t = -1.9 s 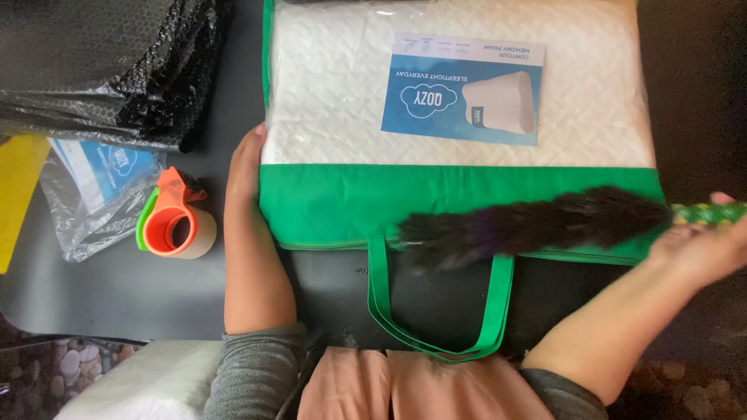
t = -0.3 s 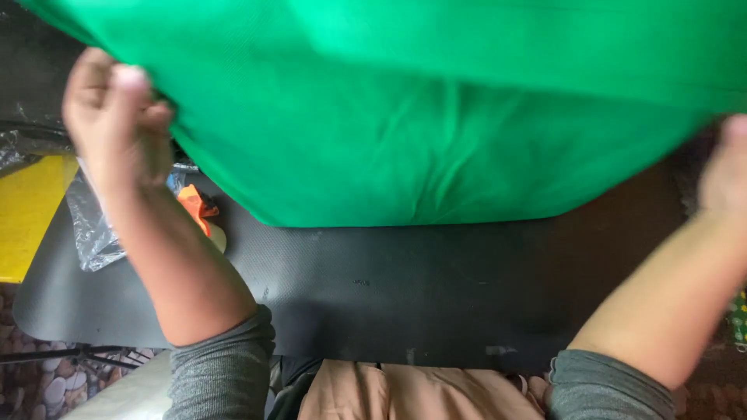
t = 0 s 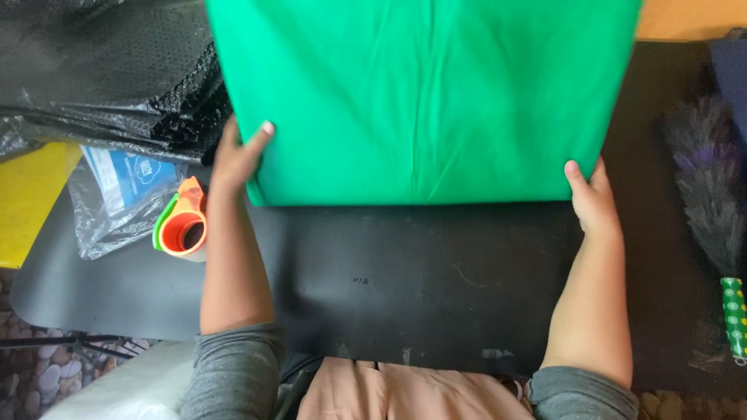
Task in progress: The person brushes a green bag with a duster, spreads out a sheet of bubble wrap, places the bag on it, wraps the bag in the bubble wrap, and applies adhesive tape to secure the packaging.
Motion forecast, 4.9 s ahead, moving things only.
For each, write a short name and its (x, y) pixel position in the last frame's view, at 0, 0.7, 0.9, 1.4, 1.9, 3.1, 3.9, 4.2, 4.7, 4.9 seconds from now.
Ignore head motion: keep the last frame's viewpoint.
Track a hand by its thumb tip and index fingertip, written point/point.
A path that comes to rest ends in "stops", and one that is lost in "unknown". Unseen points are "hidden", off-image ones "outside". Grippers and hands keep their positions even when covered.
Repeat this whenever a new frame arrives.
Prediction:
green pillow bag with handles: (423, 82) (431, 173) (438, 174) (443, 168) (429, 170) (411, 170) (405, 170) stops
feather duster with green handle: (715, 216) (715, 216) (712, 213) (352, 197) (338, 197) (437, 216) (447, 177) (501, 83) (497, 98) (547, 84)
left hand: (264, 123)/(252, 109) (246, 169)/(250, 174) (244, 170)/(254, 168) (258, 182)/(264, 173) (247, 178)/(251, 169) (224, 179)/(231, 171) (219, 181)/(227, 172) stops
right hand: (571, 161)/(583, 144) (692, 298)/(737, 318) (718, 274)/(722, 271) (475, 201)/(460, 182) (468, 200)/(461, 184) (585, 209)/(578, 206) (580, 194)/(576, 188) (613, 171)/(618, 168) (603, 159)/(606, 157) (708, 173)/(694, 150)

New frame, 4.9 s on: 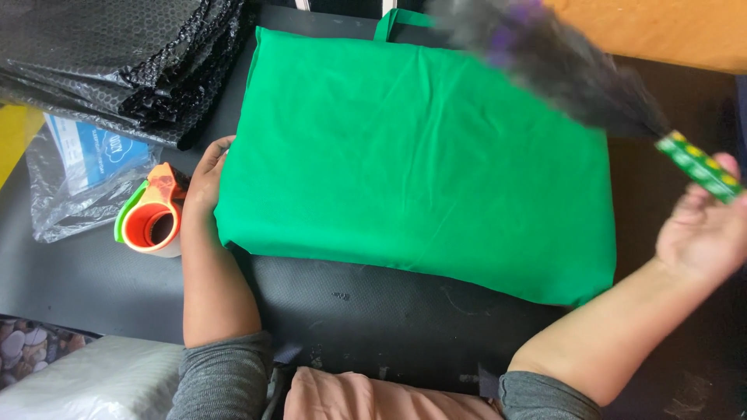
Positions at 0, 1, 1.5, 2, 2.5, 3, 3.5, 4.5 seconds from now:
green pillow bag with handles: (420, 157) (431, 158) (429, 149) (486, 159) (491, 167) (477, 161) (484, 170) (472, 170)
feather duster with green handle: (589, 84) (589, 173) (580, 218) (720, 107) (611, 73) (483, 60) (494, 57) (348, 148)
left hand: (231, 149)/(240, 140) (231, 147)/(239, 138) (240, 137)/(254, 122) (308, 155)/(312, 127) (302, 147)/(310, 131) (285, 148)/(292, 134) (287, 149)/(288, 135) (181, 147)/(210, 131)
right hand: (746, 195)/(731, 170) outside/(739, 218) (729, 238)/(738, 252) (745, 188)/(706, 162) (686, 107)/(694, 94) (561, 111)/(566, 100) (583, 132)/(592, 117) (424, 239)/(429, 217)

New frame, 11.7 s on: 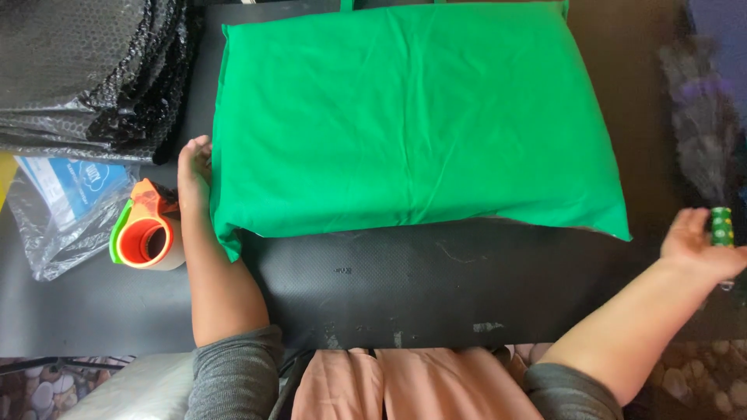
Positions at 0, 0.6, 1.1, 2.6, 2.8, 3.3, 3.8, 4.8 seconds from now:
green pillow bag with handles: (409, 119) (546, 115) (669, 109) hidden (676, 105) stops
feather duster with green handle: (708, 157) (724, 262) stops
black bubble wrap sheet: (64, 58) (64, 58) (64, 58) (117, 28) (249, 53) (365, 118) (416, 148) (388, 166)
left hand: (193, 145)/(210, 140) (359, 168)/(344, 135) (526, 172)/(535, 143) (309, 123)/(318, 114) (399, 177)/(404, 179) (377, 220)/(386, 194) (346, 186)/(386, 189) (260, 180)/(251, 154)

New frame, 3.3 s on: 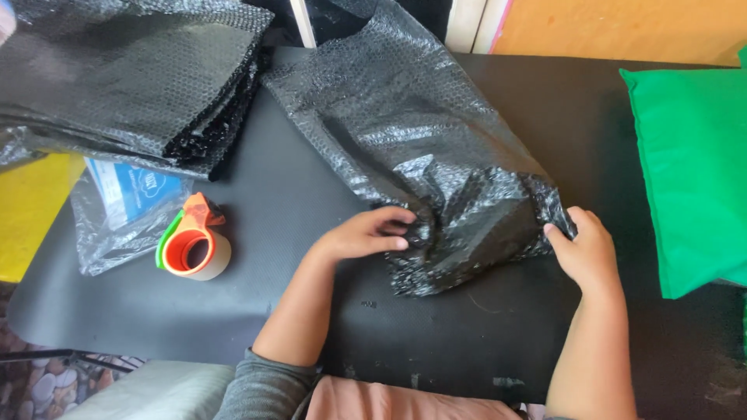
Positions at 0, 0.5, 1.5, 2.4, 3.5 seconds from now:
black bubble wrap sheet: (414, 152) (456, 181) (427, 194) (420, 213) (448, 195)
left hand: (405, 243)/(415, 221) (378, 209)/(413, 217) (302, 194)/(296, 171) (266, 242)/(260, 219) (406, 268)/(403, 203)
right hand: (552, 227)/(558, 224) (394, 309)/(395, 300) (598, 272)/(606, 270) (655, 305)/(659, 302) (588, 230)/(587, 217)

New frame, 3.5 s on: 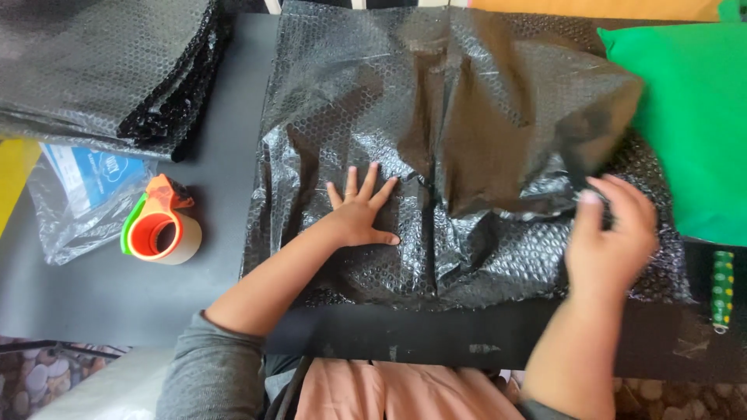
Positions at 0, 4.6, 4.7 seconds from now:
green pillow bag with handles: (694, 128) (488, 168) (428, 141)
black bubble wrap sheet: (444, 163) (259, 172) (259, 172)
left hand: (400, 245)/(394, 177) (320, 205)/(341, 191) (199, 214)/(200, 210)

